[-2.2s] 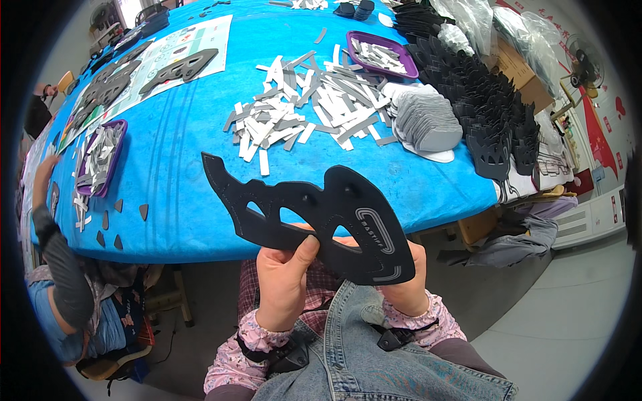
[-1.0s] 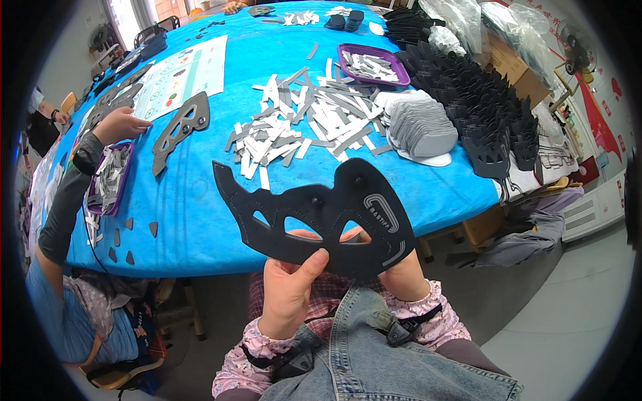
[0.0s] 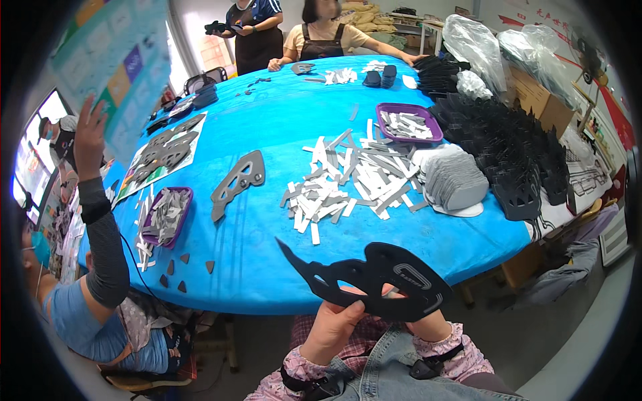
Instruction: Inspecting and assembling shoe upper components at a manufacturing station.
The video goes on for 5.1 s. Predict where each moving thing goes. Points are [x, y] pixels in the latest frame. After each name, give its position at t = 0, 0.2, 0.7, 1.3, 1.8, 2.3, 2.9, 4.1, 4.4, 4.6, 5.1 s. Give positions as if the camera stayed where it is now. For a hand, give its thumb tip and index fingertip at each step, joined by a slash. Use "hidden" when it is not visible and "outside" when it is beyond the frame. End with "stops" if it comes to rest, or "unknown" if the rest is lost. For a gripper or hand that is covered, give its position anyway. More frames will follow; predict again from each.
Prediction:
black shoe upper panel with cutouts: [369, 284] [377, 288] [375, 286] [372, 285] [354, 271] [363, 271] [369, 269] [375, 264] [377, 267] [374, 271] [375, 272]
left hand: [359, 301]/[361, 291] [367, 308]/[368, 297] [364, 305]/[363, 294] [363, 298]/[361, 291] [347, 290]/[349, 280] [352, 291]/[355, 282] [336, 287]/[340, 283] [341, 287]/[343, 280] [342, 288]/[345, 282] [351, 291]/[353, 282] [335, 288]/[338, 288]
right hand: [386, 300]/[379, 287] [391, 297]/[384, 279] [385, 296]/[382, 269] [383, 298]/[383, 276] [375, 312]/[366, 295] [384, 297]/[381, 288] [389, 290]/[383, 284] [391, 292]/[390, 286] stops

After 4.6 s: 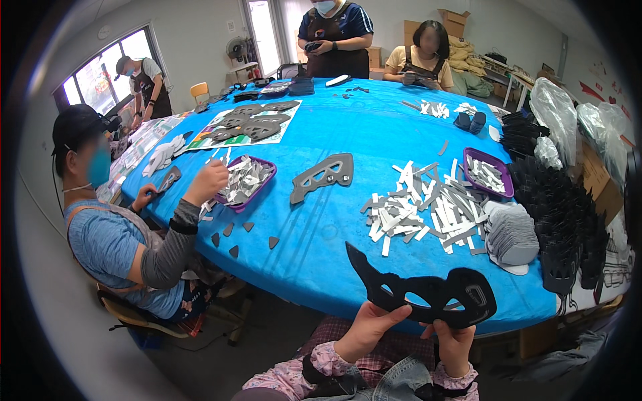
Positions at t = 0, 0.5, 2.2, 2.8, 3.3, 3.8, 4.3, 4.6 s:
black shoe upper panel with cutouts: [429, 294] [430, 295] [418, 289] [414, 296] [414, 298] [419, 304] stops
left hand: [404, 306]/[408, 298] [393, 298]/[394, 300] [404, 317]/[406, 302] [406, 313]/[410, 303] [406, 319]/[405, 312] [411, 328]/[420, 314] stops
right hand: [434, 319]/[434, 312] [435, 320]/[433, 313] [451, 320]/[445, 304] [445, 327]/[455, 314] [444, 329]/[442, 310] [438, 332]/[438, 314] [446, 328]/[443, 314] [445, 330]/[444, 307]

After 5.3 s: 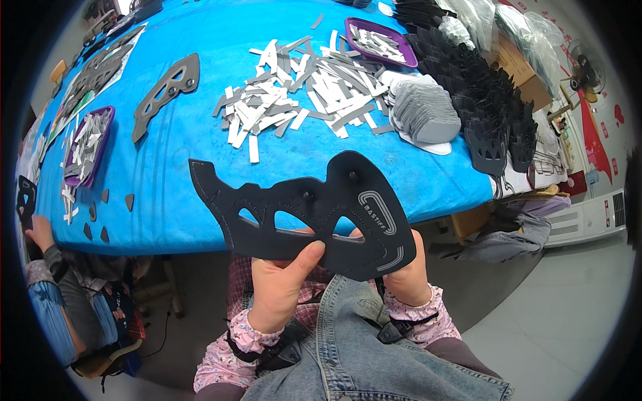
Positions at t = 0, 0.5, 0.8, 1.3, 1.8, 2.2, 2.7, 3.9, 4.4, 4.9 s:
black shoe upper panel with cutouts: [313, 216] [311, 213] [307, 212] [296, 212] [316, 202] [319, 180] [319, 180] [318, 208] [321, 218] [313, 222]
left hand: [316, 247]/[310, 229] [313, 245]/[311, 227] [312, 241]/[309, 224] [306, 238]/[301, 222] [276, 229]/[274, 215] [279, 241]/[269, 201] [312, 265]/[316, 231] [316, 241]/[322, 232] [325, 248]/[328, 237] [323, 248]/[324, 236]
right hand: [364, 253]/[359, 225] [368, 248]/[357, 231] [364, 253]/[359, 231] [392, 242]/[367, 225] [366, 216]/[363, 204] [359, 223]/[376, 184] [335, 257]/[329, 227] [383, 221]/[364, 214] [364, 250]/[360, 229] [377, 230]/[361, 219]

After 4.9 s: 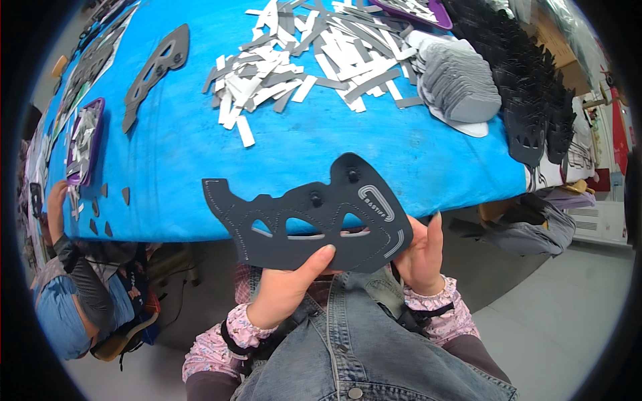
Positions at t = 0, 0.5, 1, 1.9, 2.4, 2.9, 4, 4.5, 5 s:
black shoe upper panel with cutouts: [317, 221] [316, 217] [374, 143] [323, 180] [321, 162] stops
white-gray fabric lining patch: hidden hidden hidden [473, 104] [330, 187] [330, 199] [327, 189] [324, 187] [325, 183]
left hand: [328, 248]/[332, 229] [304, 249]/[302, 228] [296, 280]/[297, 208] [269, 218]/[244, 174] [284, 227]/[269, 179] [305, 247]/[291, 185] [272, 213]/[271, 201] [270, 210]/[268, 207] [271, 209]/[263, 216]
right hand: [394, 228]/[377, 210] [391, 228]/[379, 216] [367, 264]/[379, 234] [463, 125]/[481, 93] [374, 175]/[382, 144] [362, 182]/[375, 146] [384, 173]/[393, 174] stops

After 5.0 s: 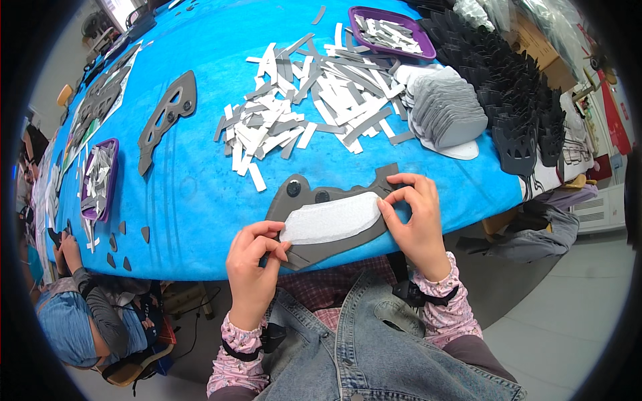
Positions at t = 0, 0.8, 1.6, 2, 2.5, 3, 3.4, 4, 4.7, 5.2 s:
black shoe upper panel with cutouts: [333, 196] [333, 196] [333, 196] [333, 196] [333, 196] [333, 196] [333, 196] [375, 211] [510, 157] [506, 135]
white-gray fabric lining patch: [331, 220] [331, 221] [332, 220] [331, 221] [333, 218] [336, 215] [336, 215] [403, 218] hidden hidden
left hand: [284, 245]/[277, 252] [289, 248]/[284, 238] [309, 265]/[289, 237] [310, 266]/[295, 232] unknown
right hand: [383, 203]/[393, 204] [386, 202]/[396, 203] [386, 198]/[395, 198] [385, 202]/[394, 201] [373, 214]/[383, 197] [341, 258]/[343, 213] [341, 265]/[354, 211] [440, 230]/[444, 209] [542, 194]/[521, 180] [538, 140]/[518, 133]

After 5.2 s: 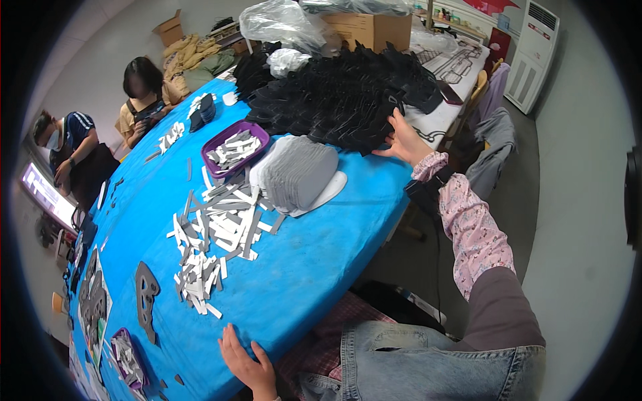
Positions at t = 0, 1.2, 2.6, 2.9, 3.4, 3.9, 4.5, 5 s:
black shoe upper panel with cutouts: [369, 130] [351, 132] [351, 132] [351, 132] hidden hidden hidden hidden
left hand: [249, 347]/[228, 331] [244, 348]/[228, 332] [245, 348]/[232, 331] [248, 345]/[233, 328] [439, 314]/[437, 277] [471, 299]/[461, 280] [511, 283]/[507, 290] [451, 249]/[456, 218]
right hand: [392, 107]/[380, 116] [368, 98]/[361, 105] [481, 260]/[483, 257] [410, 180]/[418, 180] [361, 221]/[358, 206] [424, 218]/[414, 210] [431, 240]/[419, 229] [431, 249]/[420, 240]

